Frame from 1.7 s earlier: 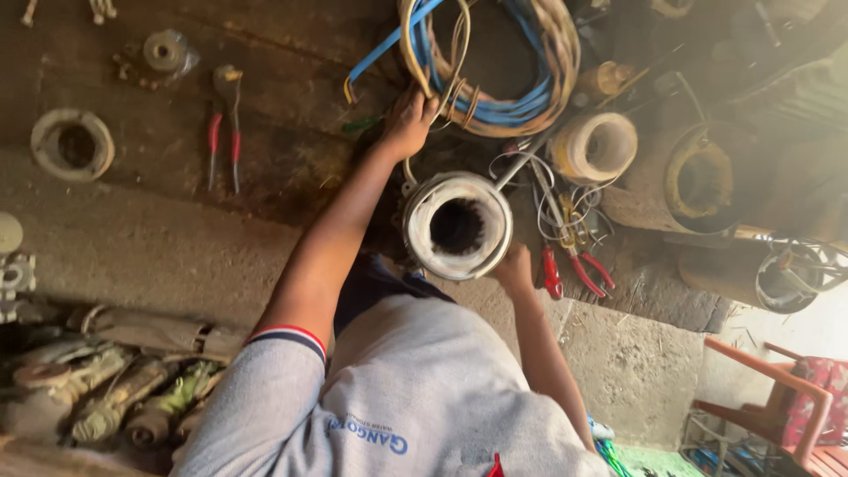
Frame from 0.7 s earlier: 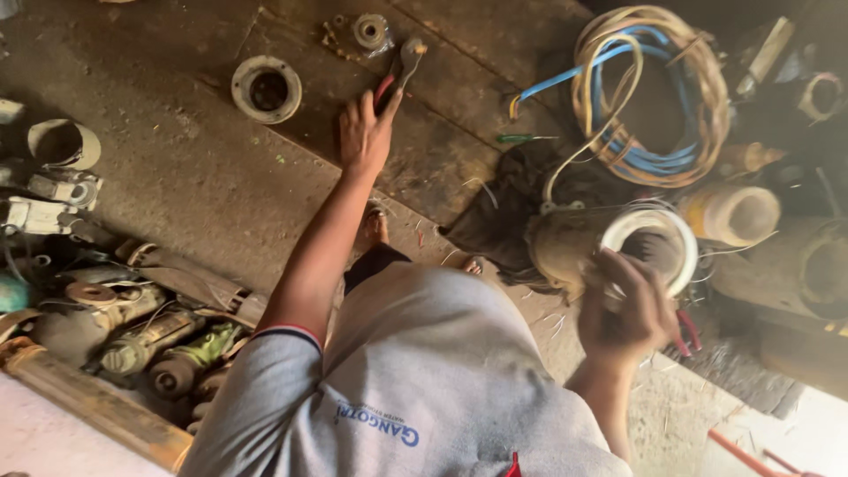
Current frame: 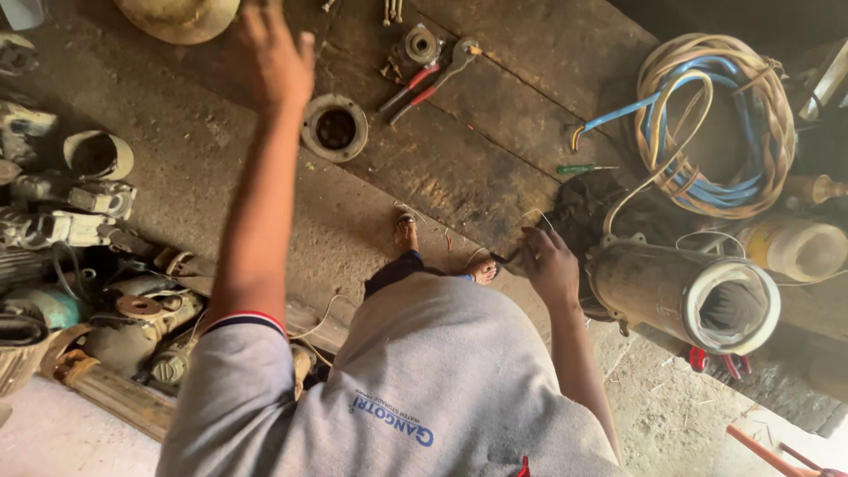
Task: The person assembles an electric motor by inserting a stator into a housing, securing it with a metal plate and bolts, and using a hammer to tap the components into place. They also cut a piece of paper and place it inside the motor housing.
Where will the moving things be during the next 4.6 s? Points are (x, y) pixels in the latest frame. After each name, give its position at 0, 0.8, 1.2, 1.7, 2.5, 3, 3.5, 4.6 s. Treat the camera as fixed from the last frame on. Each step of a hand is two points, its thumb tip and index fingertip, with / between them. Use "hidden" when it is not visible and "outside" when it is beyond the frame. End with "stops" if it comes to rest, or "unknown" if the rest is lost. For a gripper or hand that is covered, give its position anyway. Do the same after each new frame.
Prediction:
round metal pump casing with flange: (176, 16) (190, 31) (251, 24) (588, 221) (589, 224) (576, 223) (571, 221) (611, 215)
left hand: (308, 33)/outside (262, 35)/outside (243, 25)/outside (571, 204)/(570, 167) (528, 202)/(519, 185) (520, 234)/(524, 220) (528, 215)/(505, 213) (548, 241)/(548, 231)
right hand: (522, 242)/(524, 229) (505, 228)/(513, 229) (512, 229)/(521, 232) (608, 228)/(562, 202) (606, 225)/(621, 206) (579, 241)/(594, 246) (580, 251)/(581, 235) (601, 237)/(607, 230)

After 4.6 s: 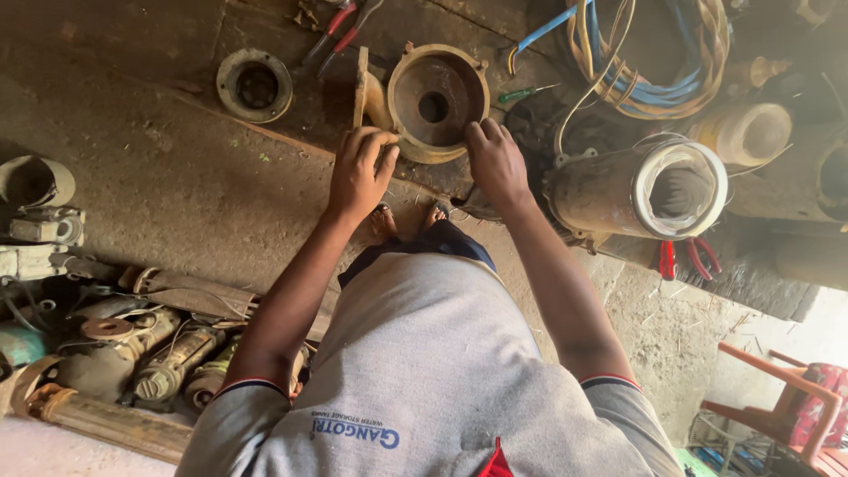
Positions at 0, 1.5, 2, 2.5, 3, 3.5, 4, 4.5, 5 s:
round metal pump casing with flange: (431, 103) (384, 110) stops
left hand: (395, 151)/(391, 140) (406, 161)/(417, 166) (384, 134)/(391, 120) (394, 133)/(383, 117) (403, 134)/(376, 136) (396, 126)/(374, 134) (397, 137)/(376, 129) (378, 109)/(380, 129) (362, 66)/(356, 60)
right hand: (464, 143)/(470, 135) (437, 167)/(434, 146) (462, 64)/(479, 70) (460, 68)/(464, 55) (459, 73)/(462, 57) (451, 65)/(462, 56) (458, 72)/(456, 56) (445, 66)/(441, 56) (414, 119)/(416, 105)

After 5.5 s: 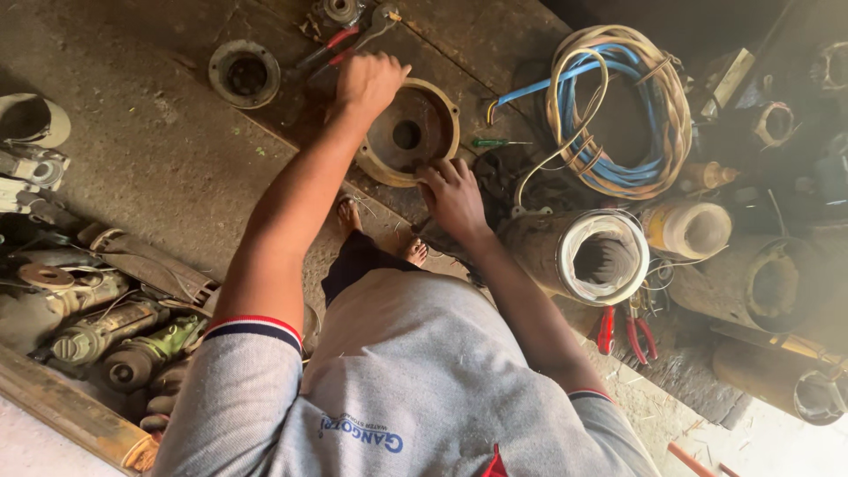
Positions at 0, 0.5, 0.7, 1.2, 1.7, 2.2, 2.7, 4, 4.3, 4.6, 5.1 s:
flat rusty scraper blade: hidden hidden outside outside (439, 12) (446, 183) (469, 192) (458, 200) stops
left hand: (409, 71)/(383, 73) (381, 85)/(385, 78) (385, 84)/(379, 88) (378, 86)/(377, 84) (392, 88)/(399, 78) (415, 99)/(404, 90) (430, 89)/(400, 100) (417, 90)/(403, 91) (428, 83)/(398, 106) (414, 92)/(407, 86) (352, 39)/(346, 44)
right hand: (422, 186)/(422, 171) (430, 45)/(431, 41) (406, 4)/outside outside (455, 30)/(465, 27) (487, 155)/(499, 139) (474, 190)/(471, 176) (461, 193)/(458, 180) (463, 193)/(459, 179) (465, 193)/(461, 179) (468, 192)/(468, 172)

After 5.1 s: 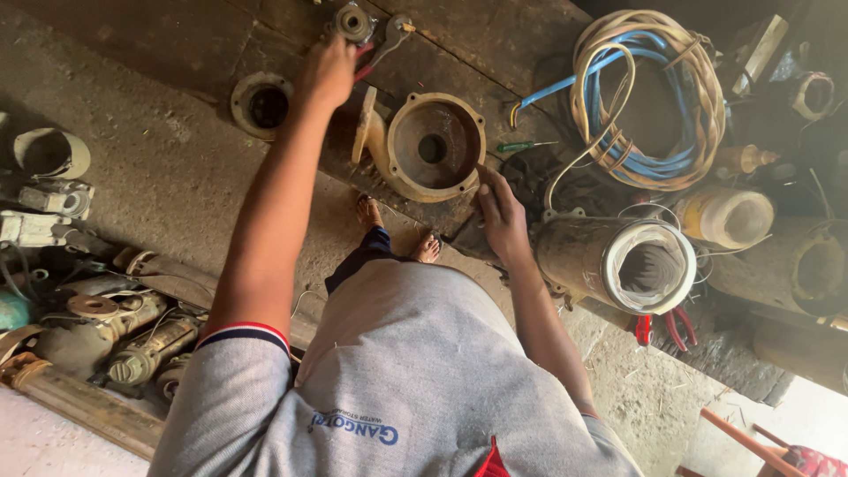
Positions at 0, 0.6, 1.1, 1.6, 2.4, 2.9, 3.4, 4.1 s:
flat rusty scraper blade: (476, 201) (466, 193) (465, 186) (464, 161) (464, 116) (468, 141) (459, 115) (473, 131)
left hand: (354, 46)/(348, 52) (332, 73)/(329, 60) (425, 131)/(402, 96) (417, 121)/(396, 77) (410, 119)/(396, 78) stops
right hand: (482, 187)/(480, 167) (468, 191)/(474, 158) (471, 180)/(467, 159) (470, 163)/(464, 139) (471, 133)/(462, 118) (473, 137)/(462, 122) (468, 139)/(458, 125) (476, 137)/(463, 124)

